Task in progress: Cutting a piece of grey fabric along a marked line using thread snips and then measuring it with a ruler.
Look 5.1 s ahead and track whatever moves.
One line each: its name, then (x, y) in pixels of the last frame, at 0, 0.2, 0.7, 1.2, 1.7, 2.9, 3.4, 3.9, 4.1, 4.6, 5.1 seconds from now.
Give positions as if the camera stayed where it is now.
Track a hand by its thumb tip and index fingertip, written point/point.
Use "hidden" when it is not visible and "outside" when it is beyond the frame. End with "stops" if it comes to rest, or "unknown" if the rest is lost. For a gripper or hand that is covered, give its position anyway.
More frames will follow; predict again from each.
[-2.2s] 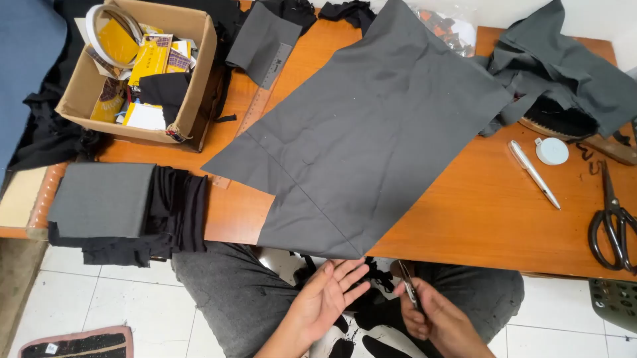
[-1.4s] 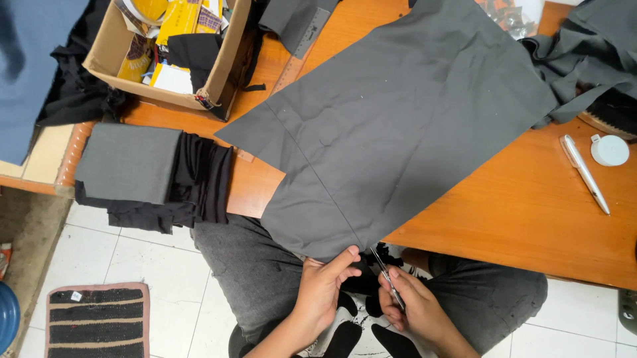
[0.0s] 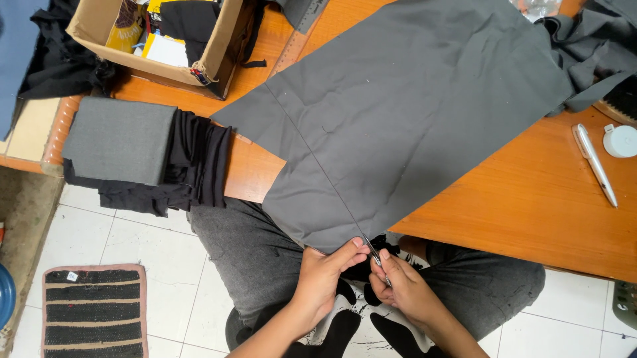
large grey fabric piece with marked line: (398, 109) (397, 110) (395, 109) (396, 110) (395, 114) (391, 118) (391, 119) stops
left hand: (360, 239)/(364, 244) (359, 240)/(363, 243) (358, 239)/(362, 244) (359, 242)/(363, 244) (360, 247)/(360, 249) (358, 253)/(357, 252) (357, 254)/(357, 253) stops

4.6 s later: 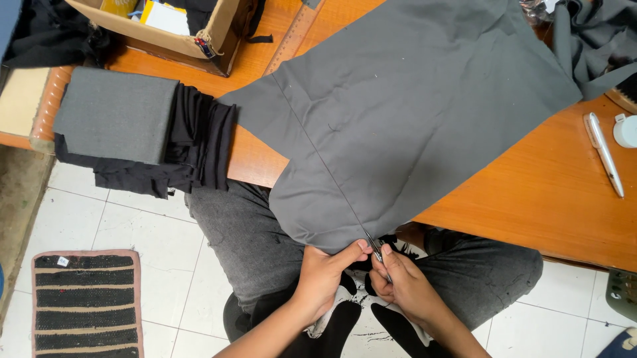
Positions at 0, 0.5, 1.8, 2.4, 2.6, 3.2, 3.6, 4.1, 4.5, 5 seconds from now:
metal thread snips: (377, 252) (376, 252) (370, 247) (370, 246) (370, 246) (368, 245) stops
left hand: (365, 241)/(366, 244) (364, 241)/(365, 244) (362, 245)/(360, 246) (361, 246)/(360, 248) (362, 247)/(362, 251) (362, 250)/(360, 255) (363, 251)/(363, 255) (362, 252)/(361, 254) (362, 254)/(358, 255) (362, 256)/(355, 259)
right hand: (383, 246)/(387, 277) (381, 243)/(385, 275) (375, 239)/(382, 272) (374, 239)/(382, 271) (373, 239)/(385, 273) (372, 237)/(382, 275) (372, 237)/(380, 271) stops

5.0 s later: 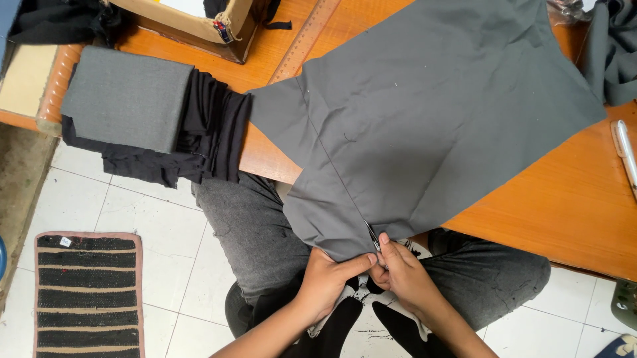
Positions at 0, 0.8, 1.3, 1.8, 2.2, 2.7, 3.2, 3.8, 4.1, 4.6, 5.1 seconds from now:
large grey fabric piece with marked line: (422, 114) (421, 116) (422, 117) (422, 118) (421, 118) (421, 119) (419, 122) (416, 123) stops
metal thread snips: (375, 242) (375, 240) (373, 238) (373, 237) (372, 236) (371, 236) (368, 235) (366, 234) (366, 232) stops
left hand: (375, 257)/(368, 260) (375, 258)/(368, 262) (374, 261)/(370, 259) (373, 264)/(375, 253) (375, 267)/(377, 251) (374, 269)/(376, 252) (372, 270)/(374, 251) (370, 274)/(375, 253) stops
right hand: (380, 236)/(389, 268) (378, 234)/(387, 267) (378, 232)/(388, 262) (379, 230)/(387, 259) (376, 229)/(389, 257) (378, 227)/(386, 255) (374, 228)/(385, 257) (372, 227)/(382, 258) (372, 226)/(381, 256) (371, 223)/(380, 255) (371, 221)/(375, 252)

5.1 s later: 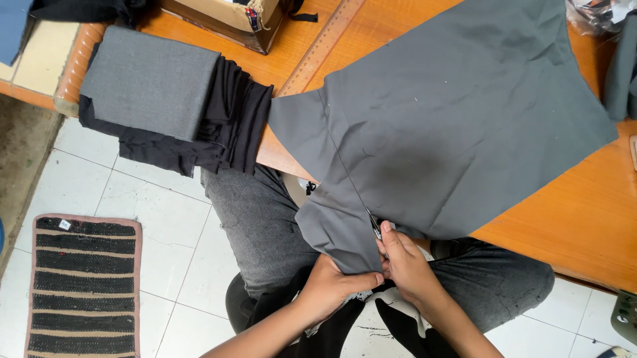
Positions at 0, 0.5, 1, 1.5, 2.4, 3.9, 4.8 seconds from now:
large grey fabric piece with marked line: (439, 128) (438, 130) (437, 131) (437, 133) (436, 138) (434, 141) (430, 143)
metal thread snips: (376, 229) (375, 228) (374, 227) (374, 227) (372, 226) (367, 219) (362, 215)
left hand: (383, 279)/(387, 252) (382, 279)/(386, 255) (383, 283)/(387, 257) (382, 286)/(387, 266) (382, 295)/(389, 256) (379, 302)/(385, 257) (377, 303)/(382, 250)
right hand: (384, 221)/(387, 253) (383, 221)/(386, 253) (383, 220)/(385, 252) (382, 221)/(386, 251) (380, 219)/(382, 251) (374, 212)/(380, 243) (368, 208)/(373, 238)

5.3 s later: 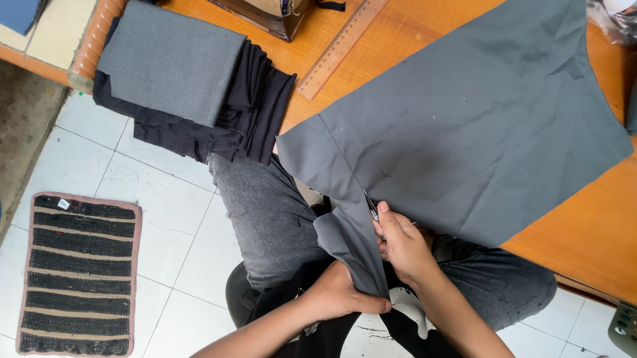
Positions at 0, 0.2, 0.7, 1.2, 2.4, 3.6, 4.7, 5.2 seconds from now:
large grey fabric piece with marked line: (454, 144) (454, 145) (453, 144) (453, 147) (453, 151) (548, 180) (568, 176) (551, 174)
metal thread snips: (373, 211) (372, 209) (371, 208) (370, 207) (366, 202) (600, 185) (437, 223) (422, 236)
left hand: (389, 305)/(399, 256) (390, 307)/(388, 283) (388, 309)/(379, 291) (386, 314)/(373, 295) (383, 319)/(368, 299) (318, 200)/(328, 203) (420, 195)/(420, 158) (414, 207)/(413, 177)
right hand: (382, 203)/(383, 236) (382, 200)/(383, 235) (381, 200)/(382, 233) (380, 198)/(381, 231) (375, 192)/(377, 226) (572, 189)/(622, 159) (445, 209)/(430, 240) (429, 224)/(420, 258)

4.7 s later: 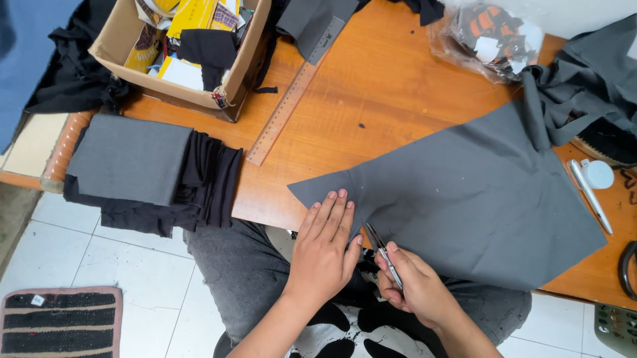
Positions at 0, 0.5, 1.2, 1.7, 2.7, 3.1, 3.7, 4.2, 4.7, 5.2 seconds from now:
large grey fabric piece with marked line: (468, 199) (458, 199) (447, 198) (442, 198) (438, 200) stops
metal thread snips: (385, 257) (378, 270) (372, 262) (372, 262) (372, 262) (372, 262) (370, 260) (369, 259) (367, 254) (366, 253)
left hand: (360, 235)/(354, 202) (359, 246)/(353, 219) (357, 247)/(352, 237) (357, 245)/(344, 229) (351, 244)/(341, 229) stops
right hand: (388, 243)/(383, 274) (381, 258)/(379, 292) (379, 255)/(374, 285) (379, 255)/(374, 285) (378, 255)/(376, 285) (379, 255)/(377, 286) (376, 254)/(375, 285) (376, 253)/(372, 283) (374, 248)/(370, 279) (372, 246)/(368, 277)

